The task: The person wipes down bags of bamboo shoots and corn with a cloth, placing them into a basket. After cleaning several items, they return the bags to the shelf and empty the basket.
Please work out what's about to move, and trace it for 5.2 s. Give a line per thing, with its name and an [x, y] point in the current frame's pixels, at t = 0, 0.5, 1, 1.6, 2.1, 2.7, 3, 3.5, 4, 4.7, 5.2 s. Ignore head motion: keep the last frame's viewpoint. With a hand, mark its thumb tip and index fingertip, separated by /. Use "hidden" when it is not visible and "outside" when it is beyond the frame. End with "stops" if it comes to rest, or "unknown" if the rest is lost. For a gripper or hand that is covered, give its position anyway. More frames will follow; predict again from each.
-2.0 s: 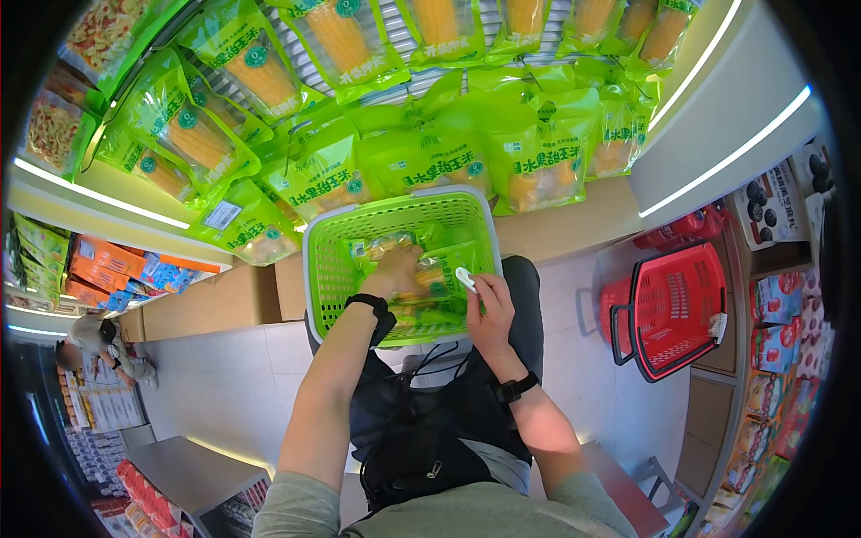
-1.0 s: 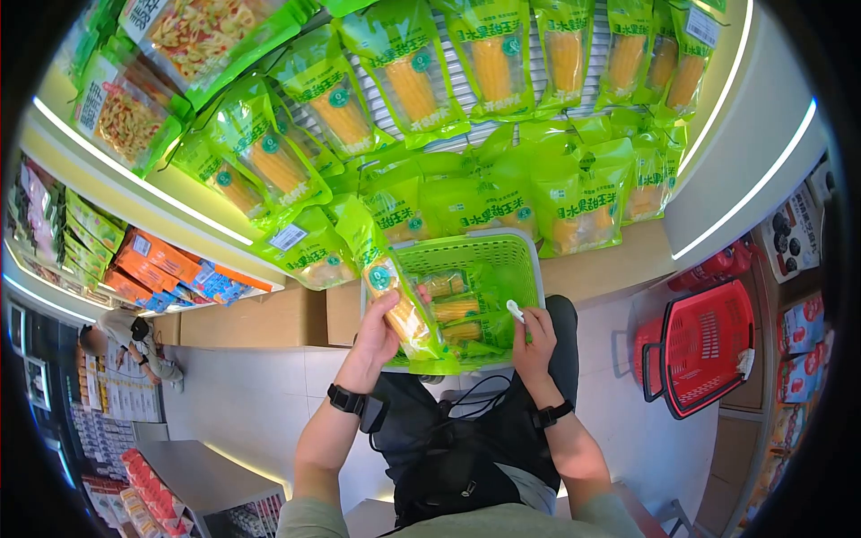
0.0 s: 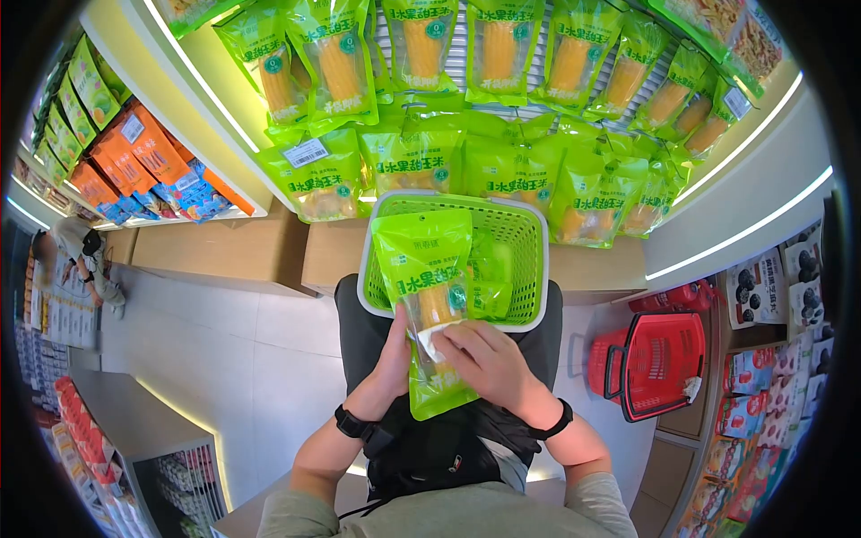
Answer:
white wiping cloth: [435, 340] [412, 379] [423, 371] [477, 341] [453, 286] [446, 363] [500, 300] [513, 283] stops
green bag of corn: [430, 307] [415, 310] [406, 309] [424, 311] [415, 339] [403, 300] [412, 205] [411, 86] [410, 67] [417, 50] [417, 55]
left hand: [398, 305]/[443, 301] [382, 305]/[430, 301] [368, 302]/[427, 296] [398, 327]/[426, 305] [376, 338]/[444, 344] [391, 299]/[410, 277] [423, 231]/[388, 186] [437, 97]/[392, 64] [433, 74]/[390, 47] [443, 49]/[395, 32] [421, 115]/[389, 91]
right hand: [458, 355]/[444, 334] [444, 398]/[426, 379] [449, 390]/[434, 366] [469, 358]/[464, 339] [468, 306]/[462, 288] [456, 367]/[451, 352] [502, 311]/[503, 303] [519, 293]/[519, 287] stops

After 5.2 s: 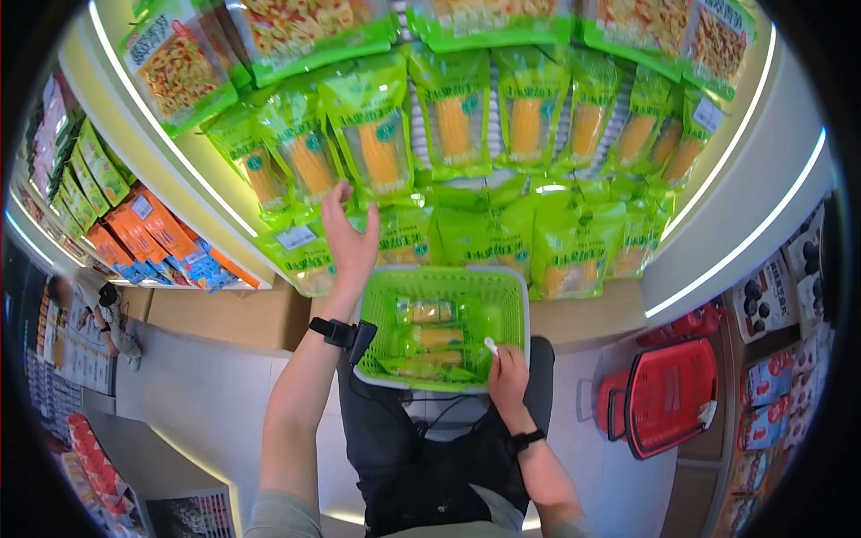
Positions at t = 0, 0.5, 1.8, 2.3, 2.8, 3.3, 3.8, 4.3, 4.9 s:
white wiping cloth: [491, 346] [493, 345] [495, 345] [430, 340] [412, 373] [386, 465] [462, 423] [426, 421] [404, 428]
green bag of corn: [436, 358] [452, 354] [424, 337] [429, 396] [404, 392] [391, 380] [374, 371] [417, 404] [391, 374]
left hand: [382, 206]/[351, 186] [443, 366]/[437, 348] [409, 328]/[427, 330] [401, 379]/[428, 374] [369, 373]/[409, 368] [359, 364]/[401, 357] [351, 365]/[383, 352] [385, 387]/[438, 402] [356, 352]/[406, 354]
right hand: [498, 357]/[498, 348] [500, 354]/[501, 346] [499, 358]/[501, 347] [446, 369]/[436, 345] [436, 393]/[422, 373] [412, 475]/[395, 460] [465, 435]/[454, 423] [442, 419]/[431, 406] [421, 432]/[410, 421]

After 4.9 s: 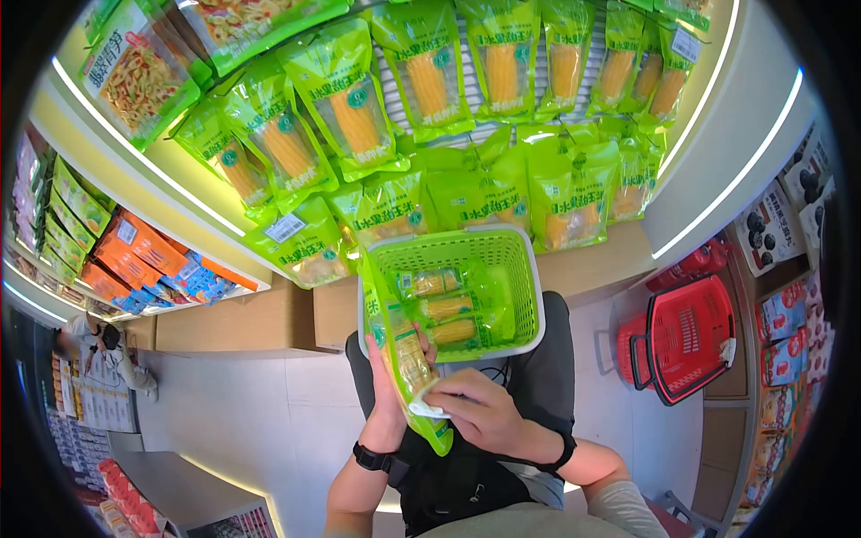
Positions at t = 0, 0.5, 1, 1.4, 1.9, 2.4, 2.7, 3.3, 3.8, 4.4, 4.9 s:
white wiping cloth: [426, 406] [511, 313] [500, 305] stops
green bag of corn: [404, 350] [420, 233] [439, 121] [439, 122] [455, 45] [423, 94] [420, 101] [426, 98] [424, 84] [430, 93] [430, 93]
left hand: [363, 333]/[416, 327] [406, 230]/[396, 210] [430, 105]/[428, 107] [432, 109]/[425, 106] [459, 62]/outside [428, 86]/[383, 57] [417, 87]/[392, 71] [420, 80]/[407, 80] [419, 76]/[413, 94] [440, 311]/[424, 300] [429, 290]/[428, 265]
right hand: [446, 407]/[432, 398] [514, 321]/[513, 315] [510, 314]/[510, 305] stops

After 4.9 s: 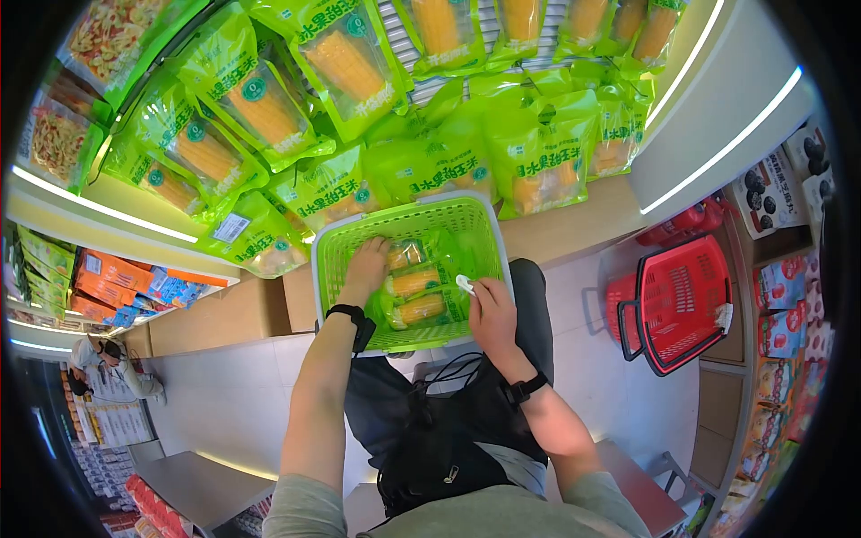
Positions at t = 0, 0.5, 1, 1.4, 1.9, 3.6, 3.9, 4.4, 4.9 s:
white wiping cloth: [464, 284] [465, 288] [466, 282] [469, 283] [473, 283] [357, 410] [390, 466] [466, 403] [368, 327]
green bag of corn: [404, 254] [406, 259] [414, 270] [418, 270] [367, 249] [372, 355] [342, 359] [376, 349] [414, 368]
left hand: [391, 267]/[387, 241] [395, 255]/[394, 252] [411, 283]/[406, 261] [418, 284]/[421, 257] [385, 286]/[385, 259] [372, 387]/[400, 354] [306, 353]/[353, 322] [337, 372]/[373, 334] [399, 394]/[398, 347]
right hand: [477, 295]/[476, 284] [476, 301]/[474, 288] [479, 296]/[476, 283] [480, 297]/[479, 285] [481, 295]/[482, 284] [394, 441]/[362, 423] [417, 468]/[392, 461] [454, 414]/[442, 407] [406, 353]/[378, 330]

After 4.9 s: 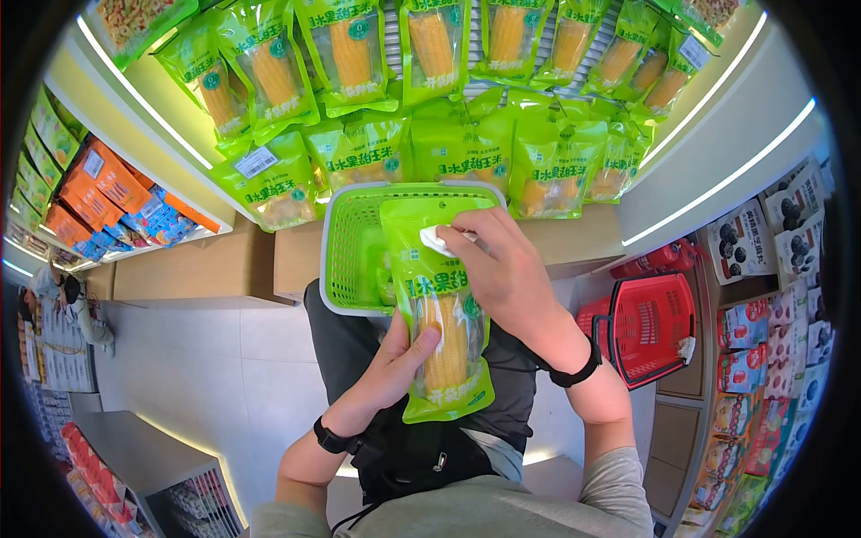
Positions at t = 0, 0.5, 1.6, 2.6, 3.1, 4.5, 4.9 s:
white wiping cloth: [436, 239] [406, 331] [475, 261] [476, 259] [477, 257] stops
green bag of corn: [439, 312] [397, 276] [550, 67] [514, 31] [516, 42] stops
green bag of corn: [423, 260] [423, 260] [423, 260] [423, 260] [423, 260] [425, 247] [396, 250]
left hand: [431, 327]/[428, 288] [382, 291]/[392, 266] [575, 99]/[544, 68] [538, 50]/[519, 44] [424, 208]/[411, 201] [416, 271]/[412, 251] [390, 241]/[400, 238]
right hand: [462, 272]/[448, 241] [445, 353]/[426, 323] [485, 273]/[484, 262] [485, 271]/[484, 261] stops

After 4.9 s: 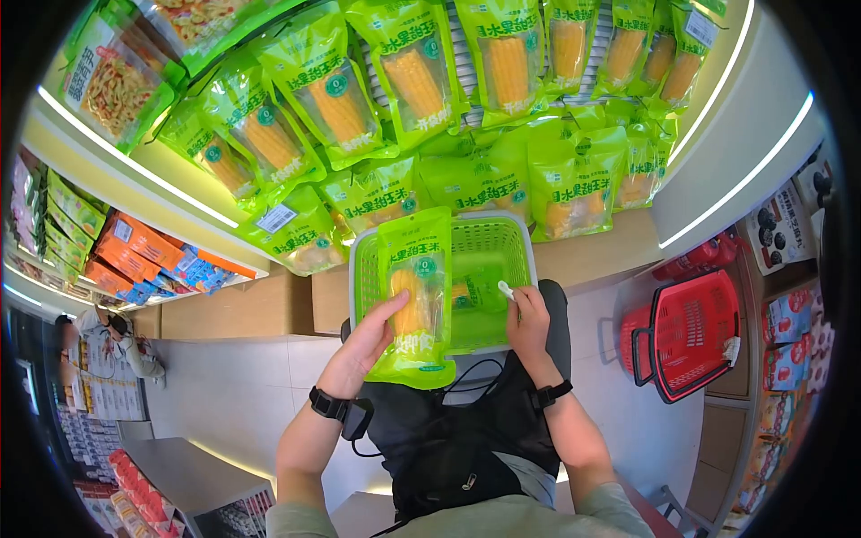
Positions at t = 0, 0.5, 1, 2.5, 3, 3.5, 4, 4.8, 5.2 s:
white wiping cloth: [506, 289] [414, 361] [389, 334] [427, 383] [432, 404] [515, 315] [508, 308] [500, 298] [498, 300]
green bag of corn: [414, 299] [424, 344] [428, 385] [416, 344] [406, 333] [419, 272] [637, 120] [645, 85] [600, 51]
left hand: [404, 294]/[418, 286] [424, 368]/[414, 329] [439, 422]/[422, 362] [373, 347]/[416, 336] [367, 336]/[411, 325] [431, 289]/[429, 264] [656, 154]/[631, 120] [649, 83]/[637, 76] [603, 57]/[593, 59]
right hand: [515, 302]/[513, 292] [450, 367]/[430, 350] [427, 346]/[401, 330] [451, 398]/[436, 380] [460, 414]/[439, 400] [521, 326]/[518, 315] [506, 313]/[504, 304] stops

